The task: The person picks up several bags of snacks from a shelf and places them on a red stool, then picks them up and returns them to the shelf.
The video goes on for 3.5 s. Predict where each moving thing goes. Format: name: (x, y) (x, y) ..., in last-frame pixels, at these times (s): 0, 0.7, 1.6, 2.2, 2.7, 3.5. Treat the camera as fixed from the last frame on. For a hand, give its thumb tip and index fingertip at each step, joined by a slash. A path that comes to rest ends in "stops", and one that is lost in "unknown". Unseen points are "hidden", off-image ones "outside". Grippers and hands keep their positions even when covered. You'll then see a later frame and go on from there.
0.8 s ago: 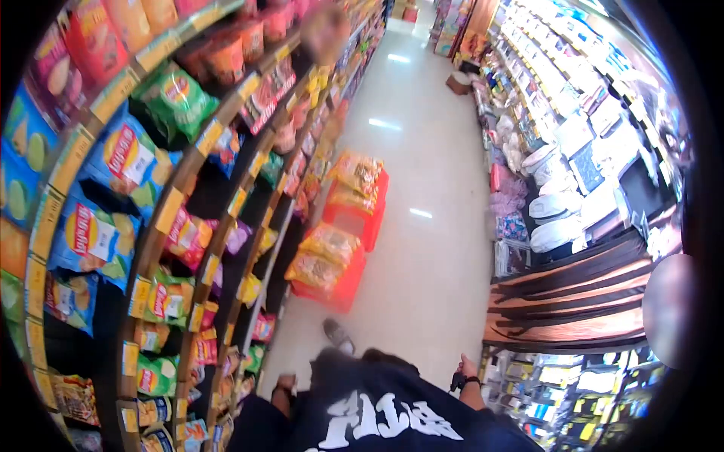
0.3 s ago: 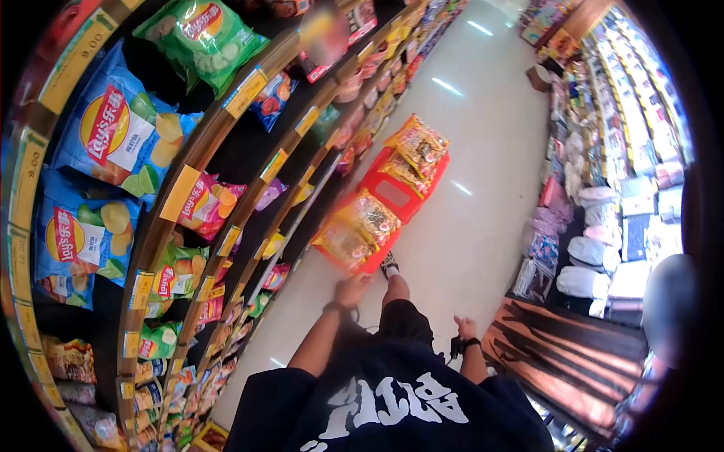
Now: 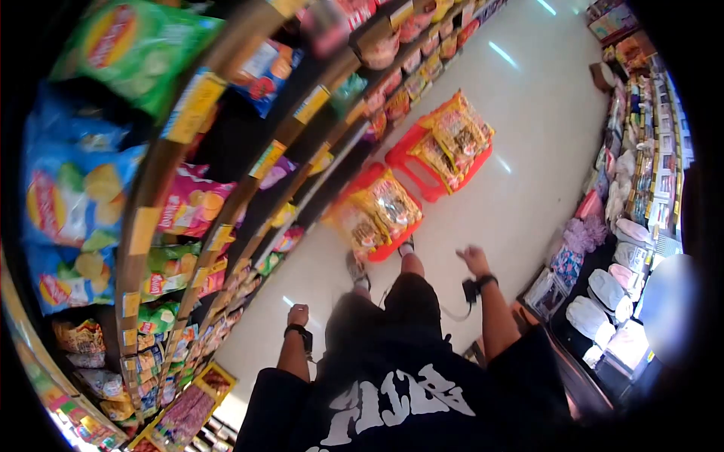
yellow Oishi snack bag: (390, 203) (387, 205) (398, 208) (395, 266) (339, 355) (289, 420)
left hand: (308, 305)/(308, 308) (382, 227)/(378, 230) (399, 224)/(397, 224) (390, 288)/(376, 272) (333, 394)/(322, 380) (305, 444)/(296, 436)
right hand: (456, 252)/(467, 261) (404, 207)/(414, 193) (417, 220)/(416, 218) (421, 268)/(414, 264) (362, 372)/(347, 348) (292, 447)/(276, 433)

